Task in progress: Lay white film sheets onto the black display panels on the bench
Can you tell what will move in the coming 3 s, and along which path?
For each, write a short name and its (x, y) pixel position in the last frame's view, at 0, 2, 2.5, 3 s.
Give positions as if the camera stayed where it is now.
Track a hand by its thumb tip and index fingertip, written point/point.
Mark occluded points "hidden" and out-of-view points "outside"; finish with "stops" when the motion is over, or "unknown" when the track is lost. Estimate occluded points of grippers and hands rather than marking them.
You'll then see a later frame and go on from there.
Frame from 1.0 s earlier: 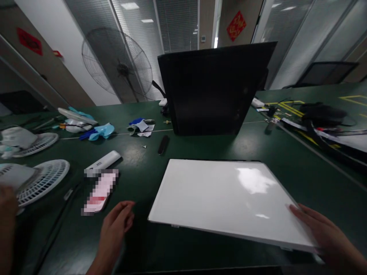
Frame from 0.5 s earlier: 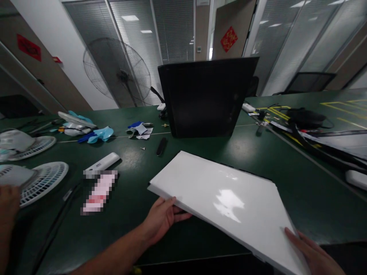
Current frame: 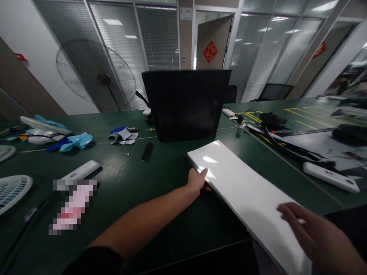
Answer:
black display panel: (247, 200) (176, 184) stops
opaque white film sheet: (249, 195) (263, 166) stops
translucent film sheet: hidden hidden (186, 187) (177, 183)
left hand: (207, 169)/(204, 169) (133, 218)/(135, 208) (131, 215)/(122, 195) (134, 223)/(135, 206)

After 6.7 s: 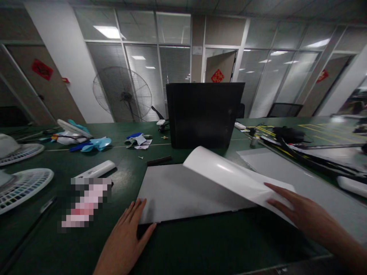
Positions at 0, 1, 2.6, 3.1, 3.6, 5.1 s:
opaque white film sheet: (238, 178) (191, 186) stops
translucent film sheet: (304, 183) hidden hidden (272, 157) (278, 169) (212, 204)
left hand: (152, 224)/(144, 202) (153, 223)/(151, 203) (151, 224)/(151, 205) (153, 223)/(152, 204) (152, 223)/(151, 205) (152, 224)/(156, 207)

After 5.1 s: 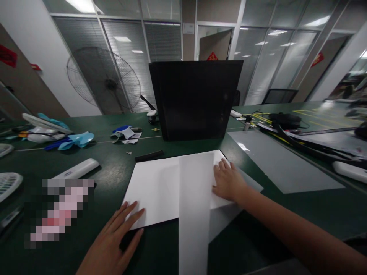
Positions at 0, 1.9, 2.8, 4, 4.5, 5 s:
black display panel: (181, 186) (181, 186) (181, 186) (188, 184) (195, 182) (211, 191)
opaque white film sheet: (175, 185) (175, 185) (175, 185) (188, 182) (192, 181) (207, 190)
translucent film sheet: (278, 159) (236, 167) (181, 186) (188, 181) (194, 180) (210, 189)
left hand: (138, 232)/(143, 211) (140, 189)/(143, 176) (136, 183)/(136, 176) (138, 186)/(136, 176) (144, 226)/(157, 191) (151, 220)/(164, 208)
right hand: (206, 183)/(214, 167) (247, 169)/(245, 165) (200, 197)/(194, 183) (232, 158)/(229, 151) (236, 159)/(233, 153) (265, 178)/(264, 177)

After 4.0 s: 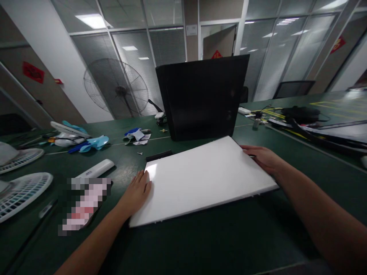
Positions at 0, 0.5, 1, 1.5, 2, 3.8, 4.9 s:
black display panel: (198, 180) (203, 178) (219, 187) (219, 194) hidden (291, 143) (173, 226)
opaque white film sheet: (198, 178) (201, 176) (216, 185) (216, 192) hidden hidden (287, 160)
translucent film sheet: (198, 178) (205, 176) (223, 184) (226, 186) hidden hidden (292, 161)
left hand: (150, 182)/(147, 174) (158, 219)/(168, 186) (164, 213)/(175, 202) (164, 213)/(179, 206) (158, 197)/(159, 171) (156, 187)/(158, 176) (149, 191)/(152, 175)
right hand: (242, 154)/(238, 148) (246, 156)/(243, 150) (279, 174)/(278, 174) (242, 221)/(226, 214) unknown

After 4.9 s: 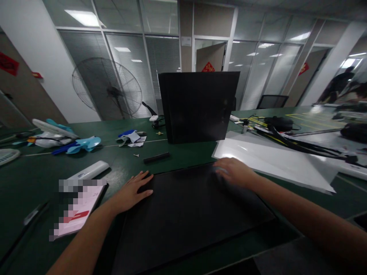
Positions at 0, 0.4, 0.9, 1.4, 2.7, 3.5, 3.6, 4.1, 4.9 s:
black display panel: (189, 210) (196, 191) stops
translucent film sheet: (275, 162) (275, 162) (275, 162) (275, 162) (273, 166) (193, 189) (191, 192) stops
left hand: (152, 190)/(153, 175) (155, 195)/(154, 175) (156, 199)/(157, 177) (158, 194)/(157, 177) (148, 180)/(146, 173) (153, 184)/(149, 172) (152, 183)/(148, 173) (151, 185)/(147, 175) (150, 185)/(148, 172)
right hand: (219, 174)/(214, 168) (234, 155)/(232, 151) (236, 154)/(234, 153) (232, 154)/(237, 151) (240, 156)/(245, 158) (189, 243)/(170, 225) unknown

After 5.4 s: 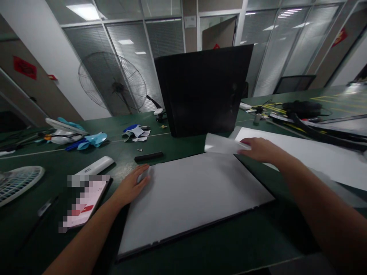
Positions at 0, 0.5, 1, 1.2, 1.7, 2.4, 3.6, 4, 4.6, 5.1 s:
opaque white film sheet: (307, 157) (307, 157) (307, 157) (307, 157) (245, 173) (195, 187) (192, 193) stops
translucent film sheet: hidden hidden hidden hidden hidden (296, 153) (296, 156) (288, 157) (225, 171) (207, 177)
translucent film sheet: (244, 173) (195, 191) (190, 193) (190, 193) (190, 193) (190, 193) hidden hidden hidden hidden

